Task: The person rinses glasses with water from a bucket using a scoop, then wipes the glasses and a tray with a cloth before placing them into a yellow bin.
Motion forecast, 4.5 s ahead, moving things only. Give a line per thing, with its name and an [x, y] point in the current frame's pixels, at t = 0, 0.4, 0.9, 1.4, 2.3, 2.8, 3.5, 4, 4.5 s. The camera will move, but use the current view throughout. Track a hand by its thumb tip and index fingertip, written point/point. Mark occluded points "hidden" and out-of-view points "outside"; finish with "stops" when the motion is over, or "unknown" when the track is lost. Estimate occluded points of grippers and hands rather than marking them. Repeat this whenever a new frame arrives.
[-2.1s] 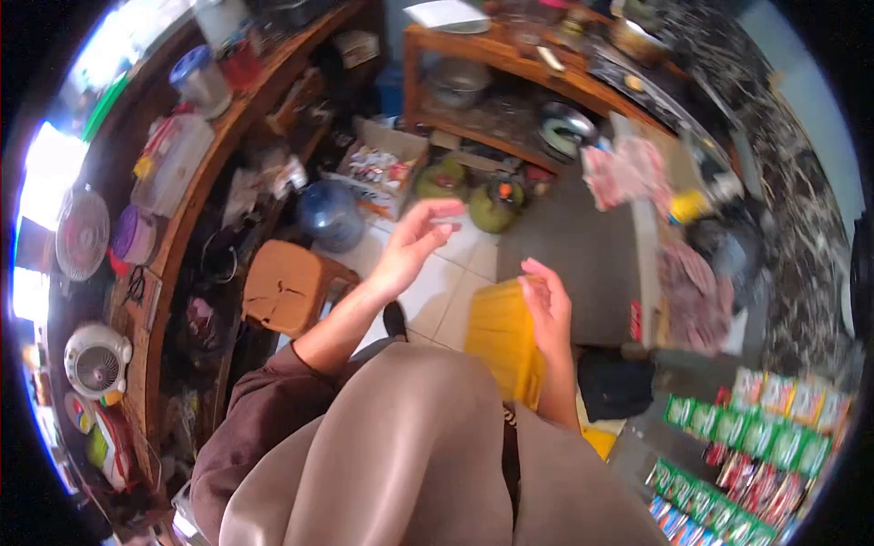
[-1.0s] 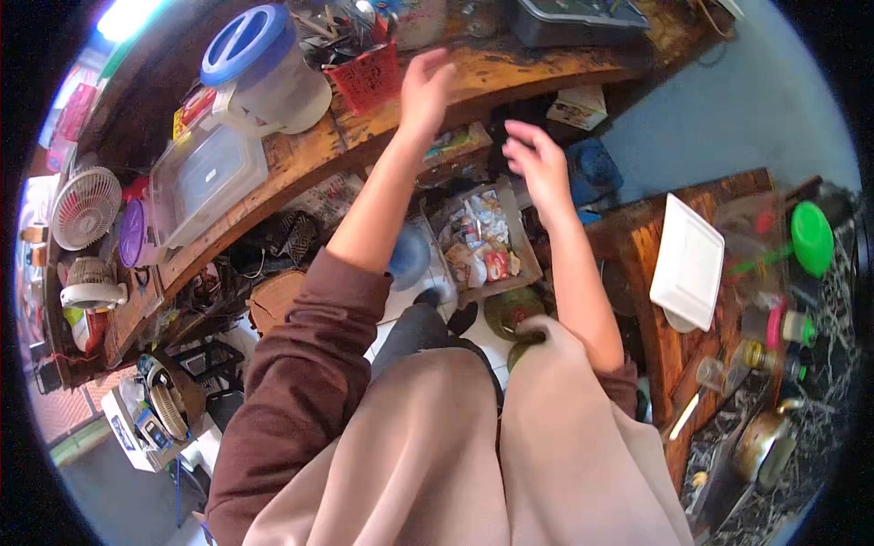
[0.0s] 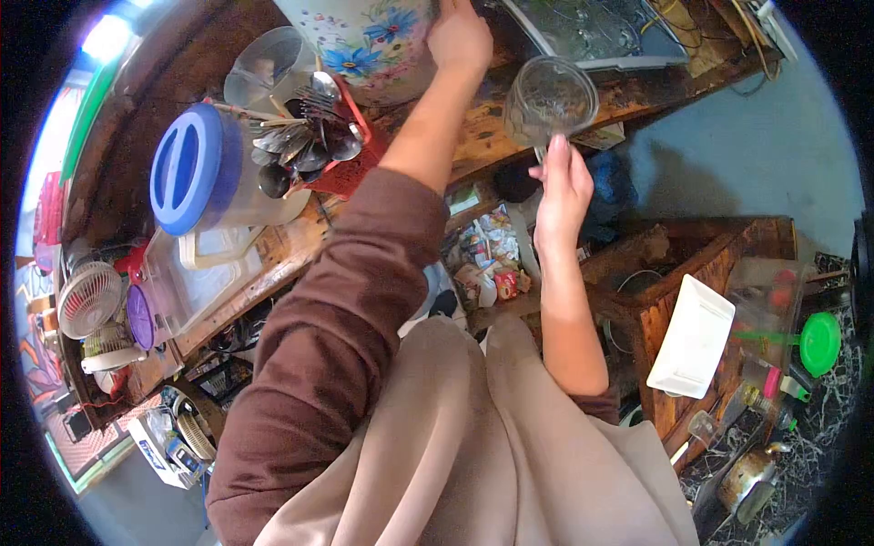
patterned clear glass mug: [550, 102] [593, 192] [630, 340] [579, 539] outside outside [401, 522] [385, 502] [407, 493]
clear glass mug: hidden [471, 25] [514, 247] [549, 503] outside outside [406, 543] [396, 521] [404, 508]
purple floral plastic tray: hidden hidden hidden hidden [379, 523] [379, 523] [379, 523] [368, 507] [377, 499]
left hand: [484, 13]/outside [494, 44]/[485, 34] [484, 269]/[473, 261] [513, 497]/[528, 502] outside outside [405, 538]/[408, 538] [394, 516]/[396, 516] [402, 502]/[402, 501]
right hand: [559, 139]/[538, 149] [596, 231]/[574, 240] [620, 370]/[599, 378] [552, 540]/[540, 531] outside outside [400, 519]/[403, 514] [379, 500]/[377, 494] [404, 491]/[403, 488]

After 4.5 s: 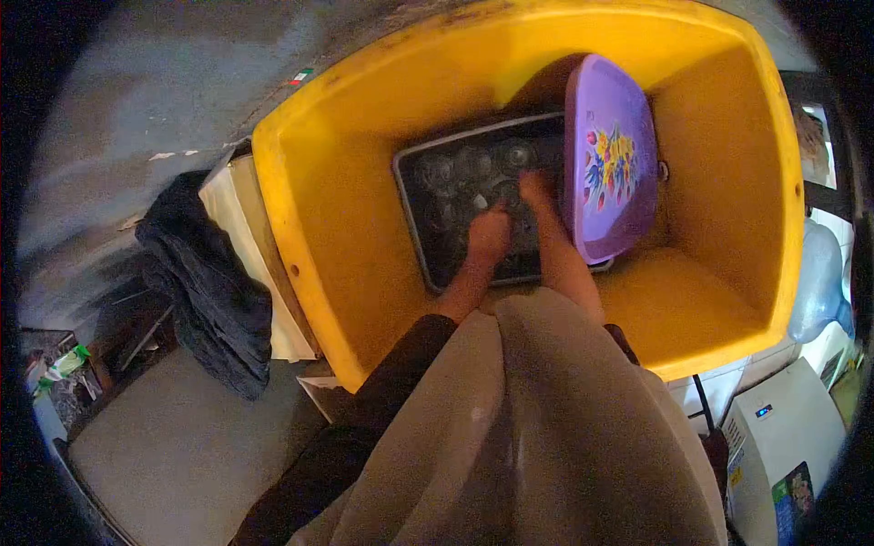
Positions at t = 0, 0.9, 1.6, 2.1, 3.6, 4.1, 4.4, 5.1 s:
clear glass mug: [501, 199] [520, 219] hidden hidden hidden hidden hidden hidden
purple floral plastic tray: [612, 160] [621, 203] stops
left hand: [503, 230]/[504, 228] [452, 319]/[444, 287] unknown
right hand: [524, 171]/[529, 172] [542, 276]/[566, 245] unknown

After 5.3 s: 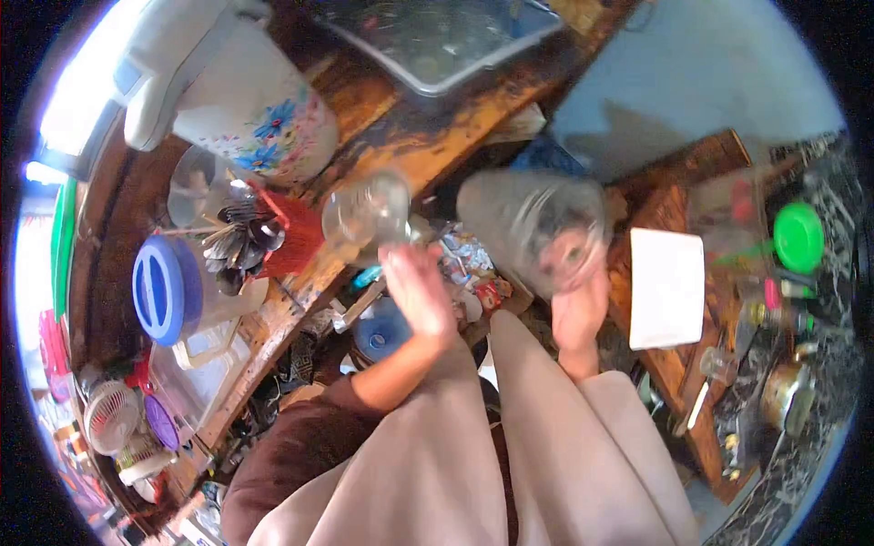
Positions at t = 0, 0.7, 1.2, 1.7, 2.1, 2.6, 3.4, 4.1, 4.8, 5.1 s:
small clear glass mug: [367, 212] [556, 485] outside outside outside outside [456, 539] [455, 522] hidden hidden
large patterned glass mug: [533, 228] [566, 531] outside outside outside outside outside hidden hidden hidden
left hand: [399, 253]/[409, 255] [528, 493]/[528, 489] outside outside outside outside [455, 538]/[454, 535] [456, 520]/[458, 515] [462, 539]/[461, 533] outside
right hand: [584, 269]/[568, 231] outside outside outside outside outside outside [449, 534]/[449, 534] [451, 543]/[449, 544] [444, 545]/[441, 543]

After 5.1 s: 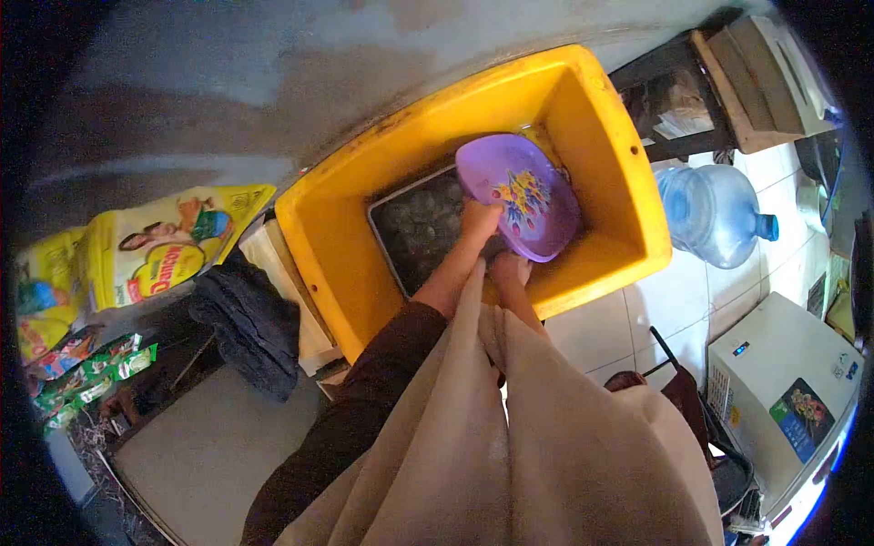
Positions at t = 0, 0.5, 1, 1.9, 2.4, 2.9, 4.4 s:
purple floral plastic tray: [519, 197] [475, 216] [495, 201] [443, 237] [446, 236] [452, 230] hidden
left hand: [502, 198]/[487, 198] [444, 214]/[417, 197] [487, 185]/[437, 132] [368, 257]/[354, 239] [374, 258]/[353, 244] [396, 271]/[370, 254] unknown
right hand: [495, 261]/[505, 250] [530, 254]/[515, 253] [517, 262]/[523, 261] [525, 253]/[539, 244] [529, 230]/[535, 230] [526, 241]/[542, 214] unknown

